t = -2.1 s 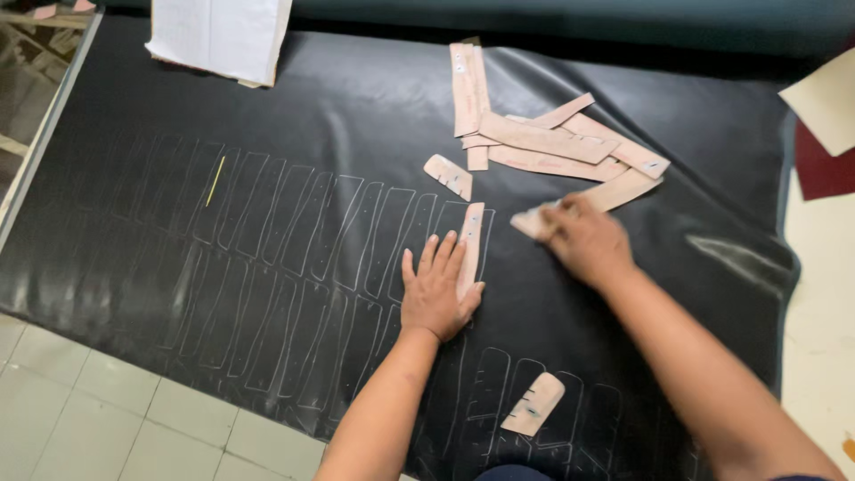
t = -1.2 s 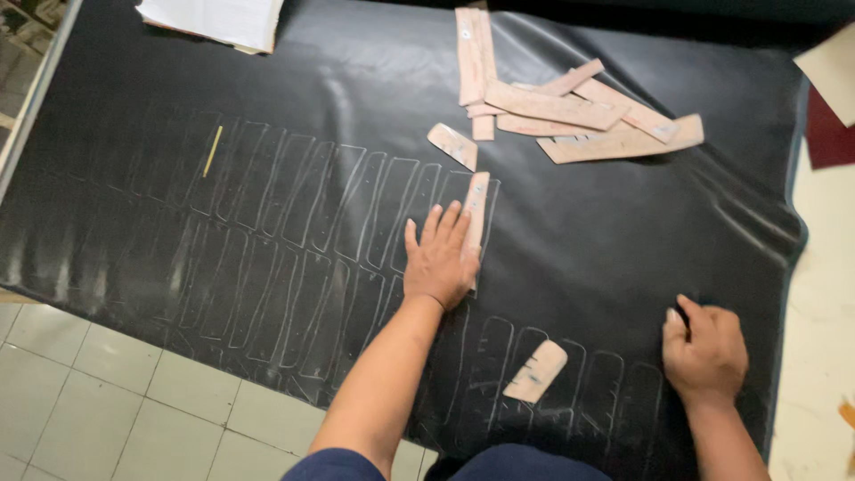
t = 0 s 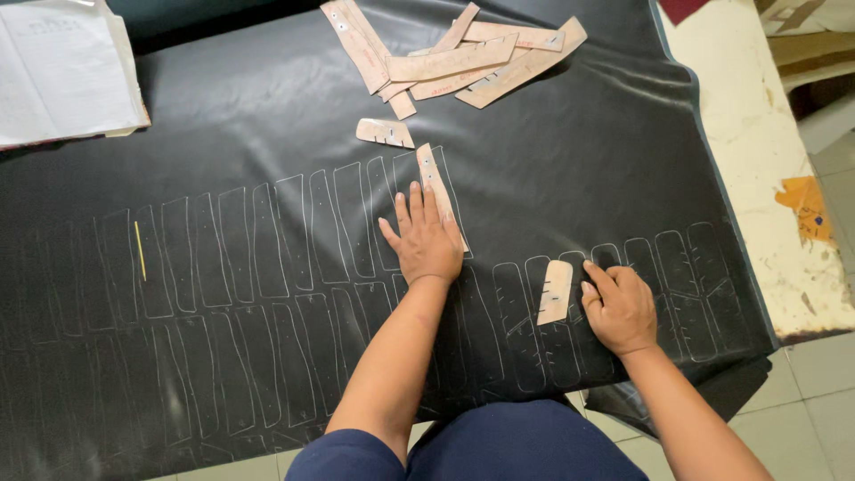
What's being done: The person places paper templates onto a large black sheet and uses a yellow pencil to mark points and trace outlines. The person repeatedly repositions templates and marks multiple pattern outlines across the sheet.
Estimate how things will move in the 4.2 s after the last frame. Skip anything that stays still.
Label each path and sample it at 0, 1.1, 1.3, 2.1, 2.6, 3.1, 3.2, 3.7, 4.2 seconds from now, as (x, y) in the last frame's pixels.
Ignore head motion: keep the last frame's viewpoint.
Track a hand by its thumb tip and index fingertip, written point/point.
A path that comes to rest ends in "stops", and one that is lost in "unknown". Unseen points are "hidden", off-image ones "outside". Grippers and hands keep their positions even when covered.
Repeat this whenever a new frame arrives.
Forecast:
short notched paper template: (554, 293) (554, 293) (554, 293) (554, 293) (554, 293) (554, 293) (554, 293) (554, 293) (558, 252)
thin yellow pencil: hidden hidden (689, 5) hidden hidden hidden hidden (586, 256) hidden
left hand: (448, 217)/(425, 185) (486, 207)/(459, 172) (502, 189)/(477, 153) (498, 189)/(476, 159) (487, 303)/(468, 280) (480, 300)/(459, 277) (477, 300)/(457, 275) (472, 299)/(453, 275) (464, 298)/(441, 271)
right hand: (586, 288)/(587, 266) (674, 103)/(677, 97) (664, 14)/outside (669, 152)/(676, 151) (720, 207)/(728, 200) (706, 197)/(718, 194) (703, 192)/(716, 187) (568, 271)/(576, 220) (562, 270)/(563, 220)

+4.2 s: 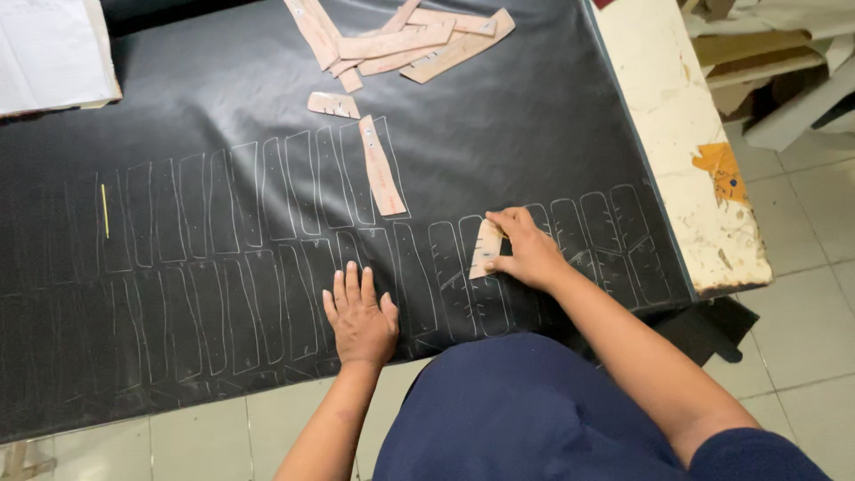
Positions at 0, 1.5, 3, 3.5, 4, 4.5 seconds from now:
long tapered paper template: (379, 167) (379, 167) (379, 167) (379, 167) (379, 167) (418, 172)
short notched paper template: (486, 249) (628, 230) hidden (585, 233) (640, 172) (628, 170)
left hand: (387, 298)/(363, 269) (378, 308)/(358, 281) (382, 312)/(361, 283) (380, 308)/(361, 282) (384, 237)/(374, 211) (435, 227)/(416, 193)
right hand: (489, 267)/(490, 214) (628, 214)/(626, 201) (517, 257)/(503, 240) (585, 212)/(581, 205) (666, 174)/(677, 173) (560, 185)/(561, 181)

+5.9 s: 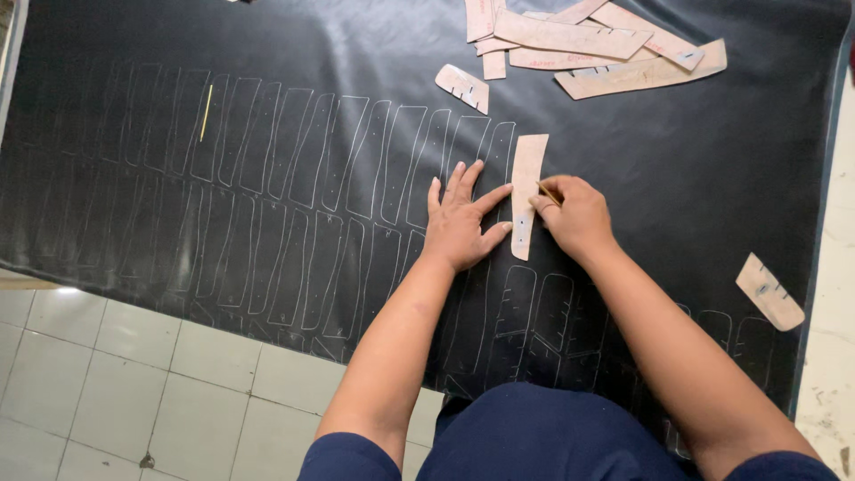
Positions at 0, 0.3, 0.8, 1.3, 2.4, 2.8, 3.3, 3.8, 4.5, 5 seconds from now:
thin yellow pencil: (549, 196) (552, 203) (552, 205) (551, 206) (551, 208) (549, 208) (550, 207) (552, 208) (541, 163) (532, 129)
left hand: (509, 228)/(509, 185) (511, 233)/(511, 186) (509, 233)/(510, 188) (509, 232)/(512, 187) (508, 232)/(511, 186) (509, 233)/(512, 187) (511, 234)/(513, 186) (512, 229)/(523, 205) (563, 238)/(556, 223) (550, 218)/(539, 214)
right hand: (532, 196)/(542, 179) (532, 229)/(541, 189) (531, 230)/(540, 190) (531, 230)/(540, 189) (529, 231)/(538, 190) (528, 231)/(539, 191) (532, 230)/(541, 190) (534, 230)/(543, 192) (510, 196)/(514, 196) (526, 126)/(530, 123)

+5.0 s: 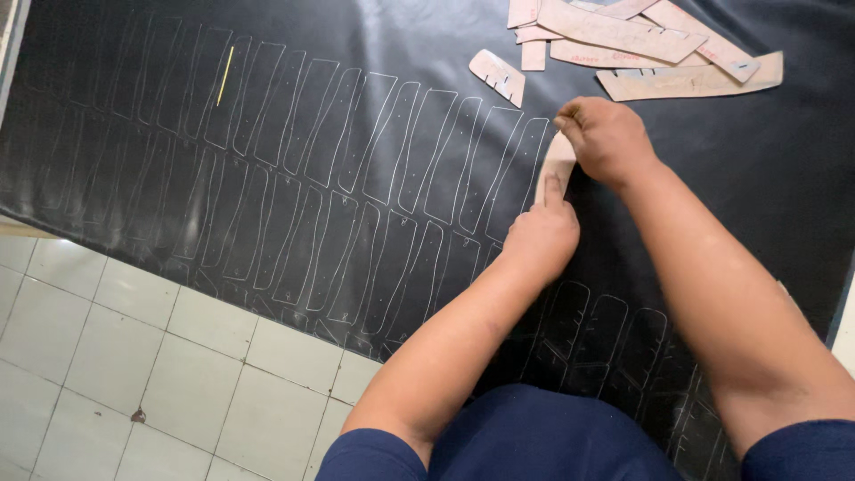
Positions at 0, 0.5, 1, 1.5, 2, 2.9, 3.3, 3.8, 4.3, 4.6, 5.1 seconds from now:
long tapered paper template: (554, 178) (555, 183) (556, 192) (555, 192) (552, 192) (550, 193) (550, 193) (523, 160) (583, 198) (574, 208) (574, 207)
thin yellow pencil: (561, 123) (592, 130) (567, 202) (551, 259) (539, 236) (559, 227) (556, 233) (638, 243) (614, 230) (598, 242) (598, 233)
left hand: (567, 217)/(556, 213) (546, 226)/(549, 217) (530, 228)/(542, 210) (534, 236)/(553, 187) (542, 203)/(553, 193) (534, 205)/(550, 191) (551, 220)/(545, 192) (508, 194)/(503, 182) (554, 247)/(561, 196) (547, 248)/(559, 207) (546, 246)/(559, 207)
right hand: (555, 119)/(559, 116) (589, 122)/(592, 119) (567, 206)/(569, 199) (550, 263)/(550, 256) (534, 247)/(533, 240) (553, 234)/(553, 228) (550, 241)/(551, 237) (624, 249)/(607, 241) (592, 234)/(592, 228) (575, 238)/(584, 226) (581, 244)/(586, 219)

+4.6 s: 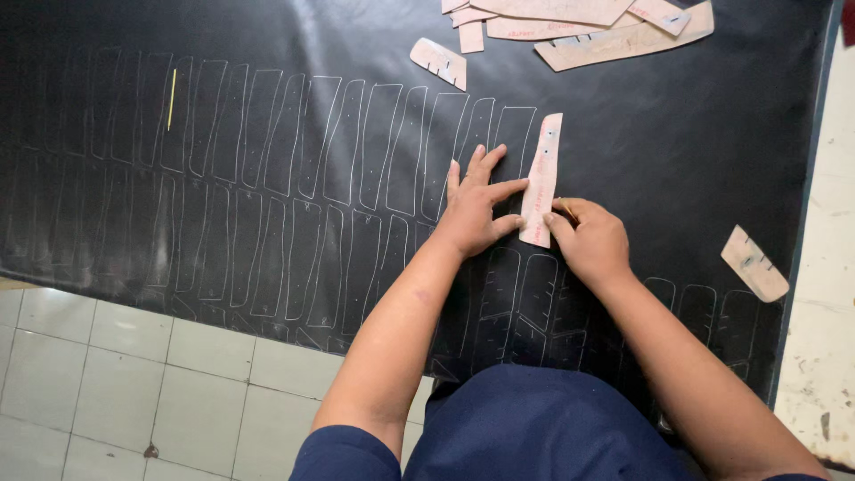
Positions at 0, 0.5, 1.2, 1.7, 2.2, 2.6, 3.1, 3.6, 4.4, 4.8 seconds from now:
long tapered paper template: (541, 183) (541, 182) (540, 180) (541, 177) (544, 166) (540, 174) (544, 170) (546, 181) stops
thin yellow pencil: (569, 212) (568, 204) (565, 204) (572, 169) (558, 142) (547, 120) (569, 108) (565, 161) (558, 247) (534, 234)
left hand: (520, 226)/(526, 184) (519, 224)/(526, 184) (519, 223)/(526, 182) (540, 234)/(538, 231) (576, 244)/(565, 219) (559, 209)/(551, 208) (545, 205)/(549, 184) (532, 220)/(544, 183) (528, 216)/(539, 189) (527, 193)/(543, 186)
right hand: (546, 213)/(553, 199) (552, 218)/(555, 192) (551, 218)/(553, 191) (566, 177)/(566, 175) (519, 191)/(521, 189) (545, 110)/(549, 108) (568, 101)/(571, 97) (565, 194)/(566, 187) (555, 251)/(556, 243) (530, 235)/(531, 228)

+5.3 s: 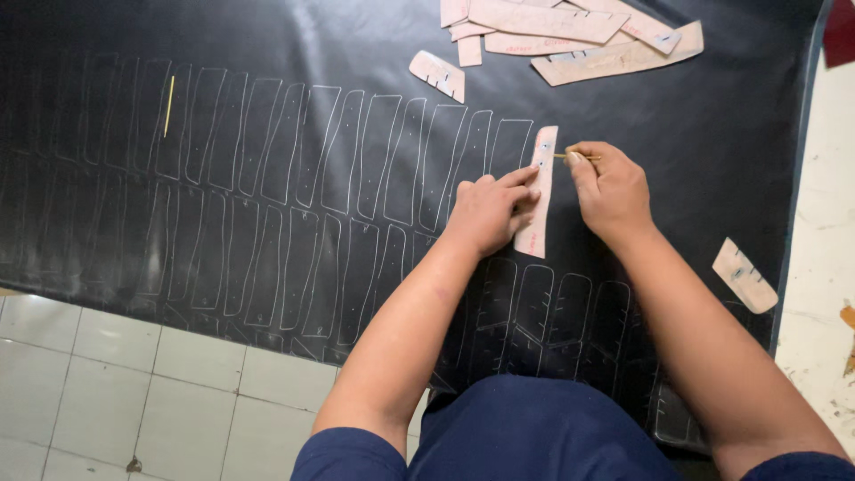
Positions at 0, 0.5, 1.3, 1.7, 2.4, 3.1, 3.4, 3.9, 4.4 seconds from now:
long tapered paper template: (538, 192) (538, 194) (536, 193) (447, 177) (336, 202) stops
thin yellow pencil: (574, 156) (559, 144) (609, 245) (635, 298) (528, 280) (545, 255) (550, 256) (561, 256) (557, 252)
left hand: (529, 217)/(534, 200) (529, 219)/(534, 202) (548, 237)/(528, 194) (413, 208)/(403, 185) (366, 276)/(347, 243) (372, 279)/(354, 245) (370, 279)/(352, 246) (362, 278)/(344, 246) (361, 278)/(343, 246)
right hand: (575, 155)/(575, 150) (559, 144)/(560, 140) (605, 186)/(594, 189) (624, 310)/(629, 287) (521, 294)/(528, 267) (523, 269)/(543, 234) (545, 252)/(553, 241) (546, 253)/(546, 246) (538, 250)/(542, 246)

